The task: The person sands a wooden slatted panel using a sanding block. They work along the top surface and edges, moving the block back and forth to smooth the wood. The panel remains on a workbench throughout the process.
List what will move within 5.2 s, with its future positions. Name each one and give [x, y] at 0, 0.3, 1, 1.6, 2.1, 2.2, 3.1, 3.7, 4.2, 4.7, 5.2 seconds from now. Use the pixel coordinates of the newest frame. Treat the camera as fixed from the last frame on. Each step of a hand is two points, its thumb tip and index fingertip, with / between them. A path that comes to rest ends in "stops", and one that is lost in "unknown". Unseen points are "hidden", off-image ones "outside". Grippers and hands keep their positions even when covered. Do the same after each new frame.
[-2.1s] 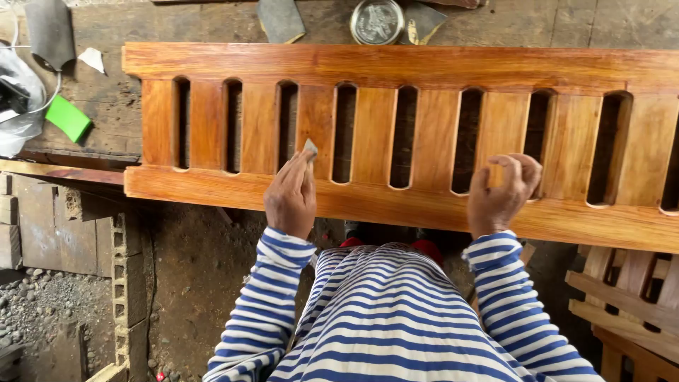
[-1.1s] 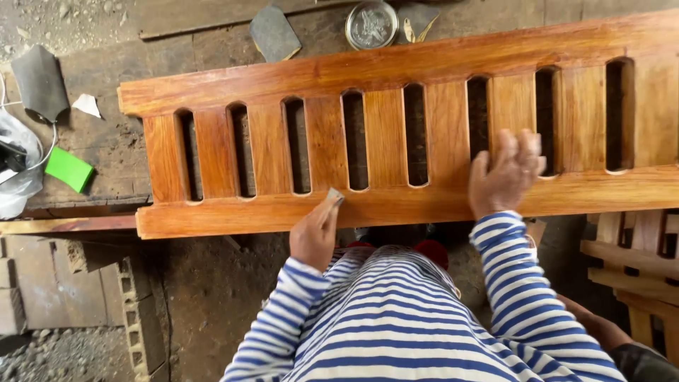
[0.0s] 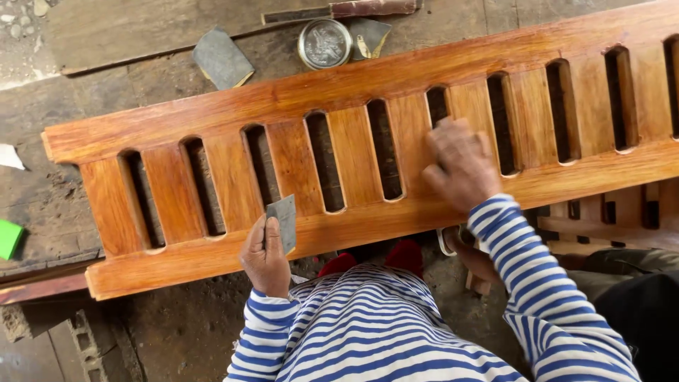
folded gray sandpaper pad: [281, 224] [290, 233] [337, 194] [301, 170] [305, 191] [296, 149] [290, 199] [302, 204] [304, 182] [301, 171] [307, 157]
left hand: [274, 223]/[270, 217] [272, 229]/[276, 219] [329, 211]/[332, 214] [198, 207]/[176, 196] [208, 203]/[191, 185] [208, 204]/[192, 185] [209, 206]/[192, 189] [212, 207]/[194, 188] [211, 206]/[196, 188] [212, 205]/[199, 188] [218, 205]/[205, 187]
right hand: [425, 168]/[430, 132] [385, 167]/[395, 132] [336, 199]/[330, 181] [309, 193]/[285, 168] [299, 209]/[288, 195] [289, 168]/[280, 152] [291, 220]/[275, 209] [299, 223]/[288, 212] [301, 192]/[298, 179] [297, 183]/[291, 169] [314, 171]/[295, 158]

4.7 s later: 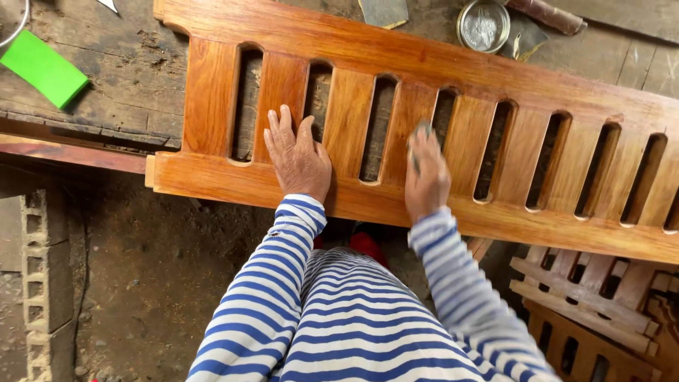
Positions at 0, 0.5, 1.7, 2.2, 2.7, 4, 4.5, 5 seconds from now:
folded gray sandpaper pad: [421, 143] [421, 131] [420, 156] [414, 160] [420, 114] [411, 133] [419, 108] [421, 100]
left hand: [311, 142]/[309, 119] [316, 144]/[315, 120] [394, 183]/[412, 159] [412, 183]/[419, 165] [418, 139]/[423, 116] [404, 167]/[414, 137] [411, 137]/[419, 109] [411, 131]/[419, 105]
right hand: [411, 154]/[411, 137] [418, 148]/[410, 128] [417, 177]/[411, 158] [425, 186]/[419, 168] [429, 146]/[426, 122] [420, 164]/[417, 142] [429, 135]/[426, 112] [428, 127]/[424, 104]

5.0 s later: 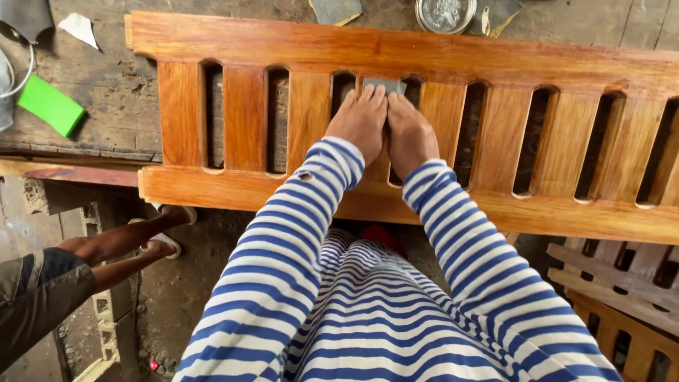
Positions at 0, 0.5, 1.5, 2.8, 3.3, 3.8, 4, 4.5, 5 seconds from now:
folded gray sandpaper pad: [383, 92] [376, 123] [374, 129] [378, 108] [385, 102] [378, 124] [382, 98] [372, 146] [369, 148]
left hand: [377, 124]/[386, 96] [376, 152]/[380, 125] [366, 164]/[378, 135] [368, 143]/[381, 114] [373, 130]/[388, 108] [367, 155]/[381, 128] [369, 128]/[384, 102] [362, 184]/[376, 151] [361, 185]/[374, 154]
right hand: [391, 119]/[385, 97] [390, 152]/[381, 129] [381, 160]/[376, 141] [390, 143]/[383, 119] [393, 134]/[387, 114] [384, 156]/[379, 137] [388, 128]/[385, 110] [380, 180]/[375, 162] [377, 183]/[373, 163]

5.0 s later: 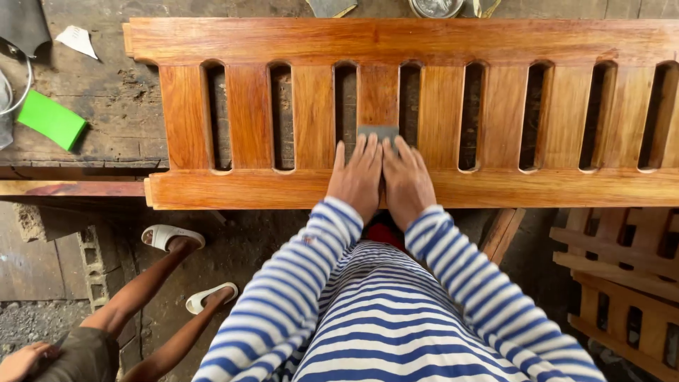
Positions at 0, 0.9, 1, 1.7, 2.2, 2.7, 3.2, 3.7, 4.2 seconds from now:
folded gray sandpaper pad: [377, 139] [370, 156] [372, 130] [369, 141] [372, 87] [387, 92] [377, 144] [383, 90] [324, 163]
left hand: [371, 176]/[382, 144] [368, 191]/[376, 157] [372, 169]/[376, 135] [371, 182]/[374, 145] [370, 127]/[376, 92] [377, 136]/[390, 97] [372, 191]/[382, 151] [382, 122]/[386, 93] [321, 182]/[324, 164]
right hand: [387, 173]/[380, 153] [387, 184]/[378, 163] [389, 161]/[380, 141] [386, 173]/[376, 153] [388, 115]/[379, 98] [395, 122]/[389, 106] [390, 177]/[384, 161] [395, 117]/[392, 95] [404, 125]/[418, 88]

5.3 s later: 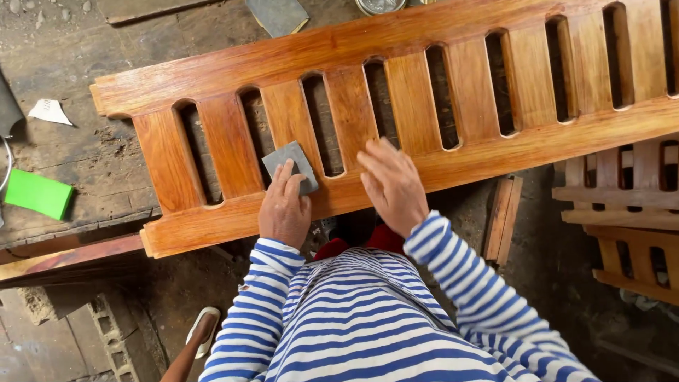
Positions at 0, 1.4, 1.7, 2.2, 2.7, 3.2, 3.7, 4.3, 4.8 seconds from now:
folded gray sandpaper pad: [291, 169] [289, 128] [287, 121] [294, 96] [304, 127] [304, 134] [314, 166] [304, 163] [279, 131]
left hand: [301, 197]/[303, 179] [288, 154]/[298, 135] [288, 148]/[296, 128] [302, 123]/[302, 103] [308, 155]/[317, 135] [305, 161]/[314, 136] [294, 165]/[304, 166] [305, 158]/[295, 145] [280, 146]/[265, 116]
right hand: [363, 175]/[359, 155] [307, 148]/[290, 129] [306, 148]/[288, 124] [313, 120]/[294, 98] [322, 152]/[307, 129] [323, 153]/[308, 132] [328, 150]/[324, 136] [330, 174]/[327, 175] [350, 164]/[353, 162]

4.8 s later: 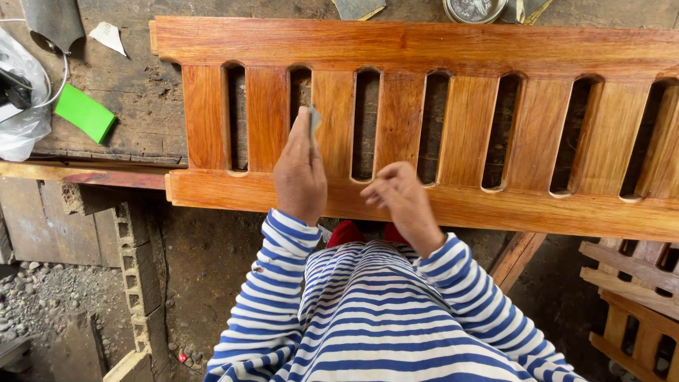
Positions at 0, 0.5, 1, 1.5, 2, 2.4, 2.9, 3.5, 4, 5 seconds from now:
folded gray sandpaper pad: [314, 125] [331, 93] [329, 114] [324, 137] [343, 155] [334, 126] [338, 116] [343, 85] [339, 155] [327, 158]
left hand: [311, 140]/[305, 106] [355, 100]/[340, 77] [350, 118]/[337, 98] [344, 139]/[332, 121] [362, 163]/[352, 142] [353, 134]/[342, 111] [358, 124]/[346, 102] [361, 98]/[356, 74] [352, 174]/[355, 149] [321, 177]/[336, 165]
right hand: [376, 177]/[381, 174] [508, 121]/[517, 105] [473, 132]/[473, 104] [435, 135]/[441, 110] [439, 135]/[442, 110] [441, 132]/[442, 110] [442, 132]/[443, 109] [445, 130]/[448, 105] [446, 127]/[452, 104] [338, 183]/[336, 174]

